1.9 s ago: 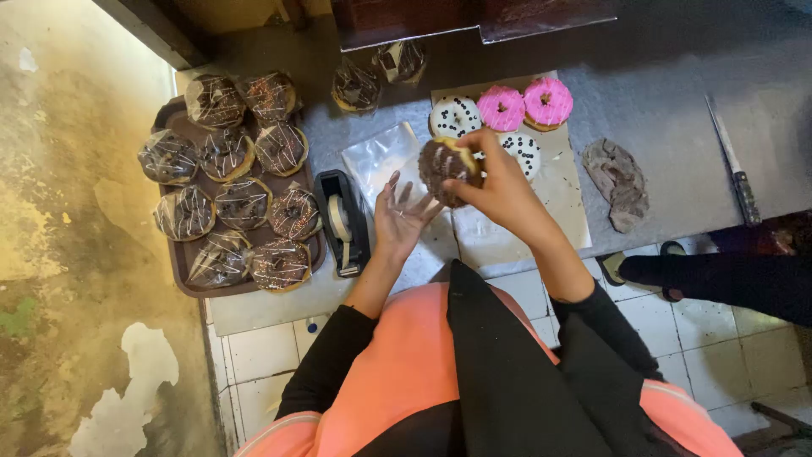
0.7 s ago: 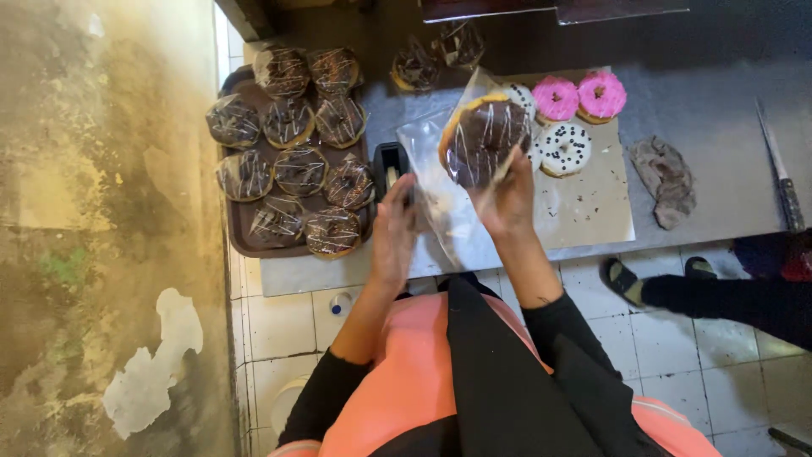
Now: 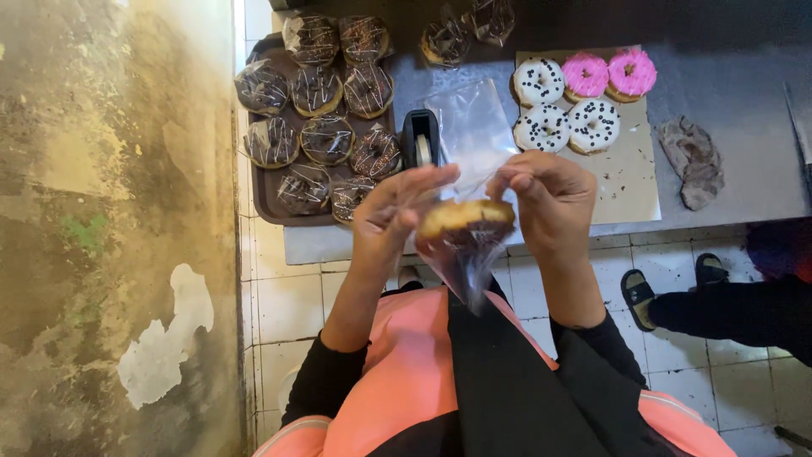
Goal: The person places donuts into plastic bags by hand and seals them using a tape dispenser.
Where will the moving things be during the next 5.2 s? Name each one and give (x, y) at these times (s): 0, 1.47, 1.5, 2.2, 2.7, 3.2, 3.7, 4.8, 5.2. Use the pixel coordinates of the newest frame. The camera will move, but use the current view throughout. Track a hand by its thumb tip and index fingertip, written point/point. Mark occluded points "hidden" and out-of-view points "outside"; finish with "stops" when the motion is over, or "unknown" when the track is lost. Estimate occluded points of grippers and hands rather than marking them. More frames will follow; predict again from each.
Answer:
chocolate donut with white drizzle: (464, 228) (447, 235) (447, 235) (444, 246) (457, 179) (407, 186) (343, 185) (397, 190) (399, 244)
clear plastic bag: (464, 244) (446, 250) (447, 250) (446, 258) (455, 183) (406, 182) (343, 180) (396, 188) (401, 248)
left hand: (415, 218)/(427, 172) (428, 214)/(443, 202) (430, 219)/(447, 204) (445, 226)/(440, 216) (405, 191)/(447, 204) (418, 203)/(373, 180) (354, 196)/(317, 187) (391, 208)/(384, 194) (368, 221)/(385, 207)
right hand: (511, 183)/(509, 172) (449, 224)/(455, 214) (448, 224)/(453, 215) (449, 235)/(464, 227) (455, 202)/(449, 205) (427, 207)/(447, 180) (430, 201)/(439, 213) (403, 226)/(392, 186) (405, 288)/(394, 237)

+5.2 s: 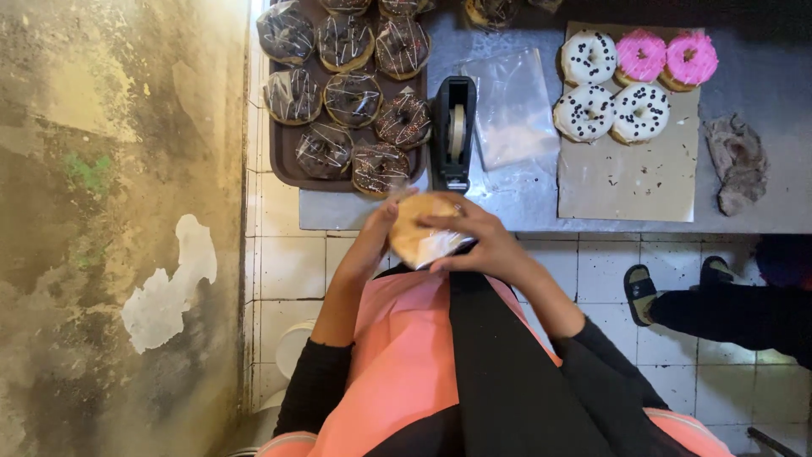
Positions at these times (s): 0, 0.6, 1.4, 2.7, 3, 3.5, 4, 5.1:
chocolate donut with white drizzle: (429, 230) (425, 277) (440, 273) outside stops
clear plastic bag: (430, 234) (428, 279) (442, 276) outside stops
clear plastic bag: hidden hidden hidden hidden hidden (518, 79) (519, 75) (598, 130)
left hand: (395, 202)/(411, 188) (416, 261)/(434, 238) (444, 257)/(463, 226) (494, 192)/(504, 153) (506, 166)/(498, 147) (500, 118)/(506, 113) (492, 120)/(495, 121) (526, 149)/(534, 145)
right hand: (429, 275)/(424, 222) (465, 173)/(463, 178) (455, 258)/(469, 261) (590, 32)/(577, 43) (525, 136)/(523, 134) (517, 156)/(516, 148) (500, 144)/(503, 118) (650, 98)/(646, 115)

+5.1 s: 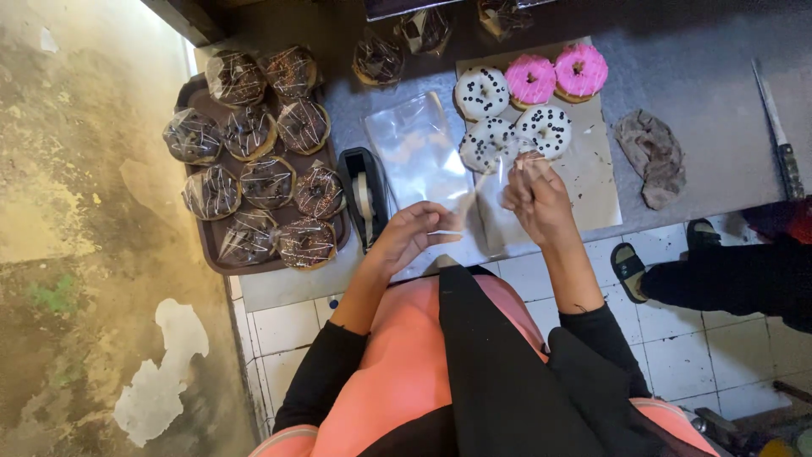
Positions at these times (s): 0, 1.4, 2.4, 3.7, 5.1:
white donut with chocolate chips: (543, 131) (543, 131) (543, 131) (562, 118) (598, 133)
clear plastic bag: (488, 197) (443, 277) (503, 201) (424, 157) (451, 154)
left hand: (436, 216)/(444, 210) (466, 340)/(473, 336) (479, 175)/(455, 148) (389, 148)/(402, 137) (414, 147)/(423, 134)
right hand: (528, 160)/(528, 176) (479, 232)/(440, 203) (487, 221)/(483, 211) (589, 91)/(579, 108) (637, 132)/(618, 125)

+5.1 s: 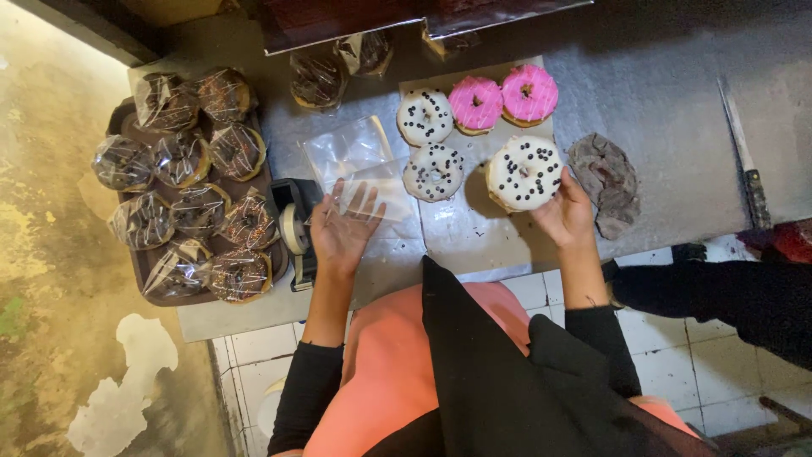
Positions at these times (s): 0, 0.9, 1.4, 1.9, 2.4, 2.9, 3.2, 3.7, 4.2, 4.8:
white donut with chocolate chips: (524, 173) (459, 199) (444, 196) (423, 199) (429, 199) (422, 200) (420, 190) (431, 188) (448, 178) (457, 178)
clear plastic bag: (362, 203) (379, 196) (377, 197) (370, 182) (363, 172) (357, 152) (354, 135) (365, 126) (380, 118) (410, 123)
left hand: (325, 195)/(338, 179) (336, 190)/(357, 183) (350, 195)/(352, 171) (359, 209)/(367, 166) (423, 211)/(365, 172) (388, 214)/(389, 160) (381, 206)/(403, 176) (370, 200)/(414, 172) (435, 228)/(407, 220) (442, 203)/(451, 208)
right hand: (567, 170)/(549, 162) (503, 198)/(493, 180) (468, 182)/(457, 166) (462, 184)/(448, 172) (470, 190)/(458, 175) (468, 196)/(454, 187) (468, 197)/(458, 190) (480, 194)/(470, 189) (498, 196)/(494, 176) (501, 202)/(501, 187)

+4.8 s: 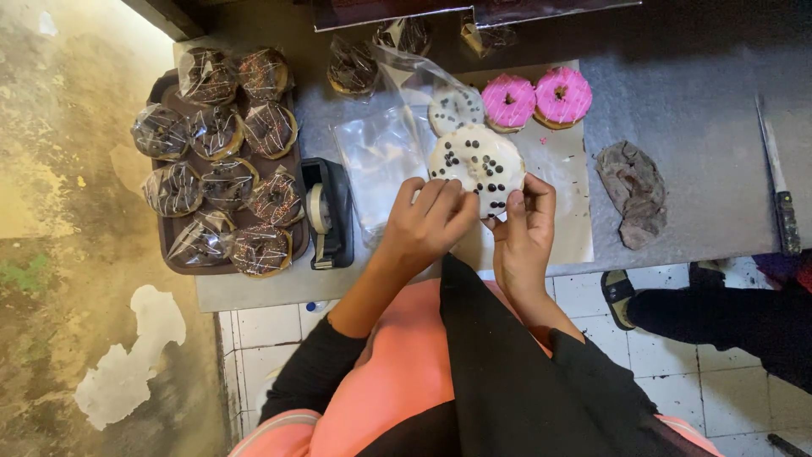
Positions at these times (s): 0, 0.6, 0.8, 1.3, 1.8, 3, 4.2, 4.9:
white donut with chocolate chips: (476, 169) (496, 166) (498, 166) (500, 171) (493, 177) (581, 202) (490, 257) (447, 348)
clear plastic bag: (434, 108) (469, 101) (473, 102) (464, 108) (429, 107) (458, 138) (495, 239) (448, 340)
left hand: (461, 187)/(469, 193) (467, 162)/(471, 168) (470, 171)/(468, 180) (488, 163)/(483, 178) (426, 174)/(445, 111) (450, 140)/(438, 147) (432, 240)/(479, 243) (420, 311)/(448, 336)
right hand: (518, 194)/(519, 179) (526, 193)/(528, 184) (530, 193)/(535, 184) (538, 196)/(541, 185) (541, 191)/(535, 177) (610, 232)/(609, 226) (541, 271)/(532, 254) (489, 374)/(481, 355)

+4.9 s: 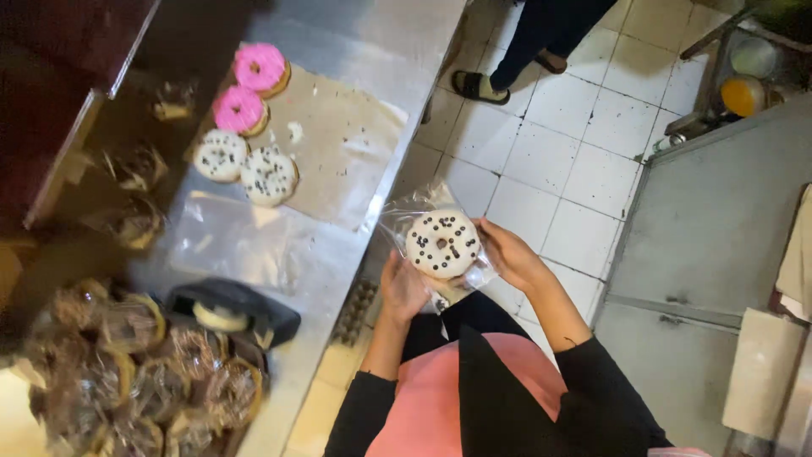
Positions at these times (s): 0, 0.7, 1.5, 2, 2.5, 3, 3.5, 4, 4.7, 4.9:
white donut with chocolate chips: (441, 242) (434, 299) hidden hidden hidden hidden hidden (367, 190) hidden hidden
clear plastic bag: (435, 237) (431, 298) hidden hidden hidden hidden hidden (369, 188) hidden hidden
left hand: (393, 244)/(430, 234) (400, 322)/(421, 299) (346, 279)/(348, 262) (367, 274)/(373, 257) (350, 248)/(354, 231) (379, 257)/(389, 265) (376, 263)/(378, 256) (372, 215)/(372, 202) (378, 234)/(382, 227) (437, 280)/(438, 275)
right hand: (485, 221)/(468, 220) (554, 293)/(542, 291) (592, 271)/(581, 271) (598, 271)/(588, 271) (607, 270)/(597, 270) (600, 247)/(588, 247) (613, 255)/(600, 255) (638, 275)/(627, 270) (631, 272)/(622, 270) (630, 256)/(618, 254)

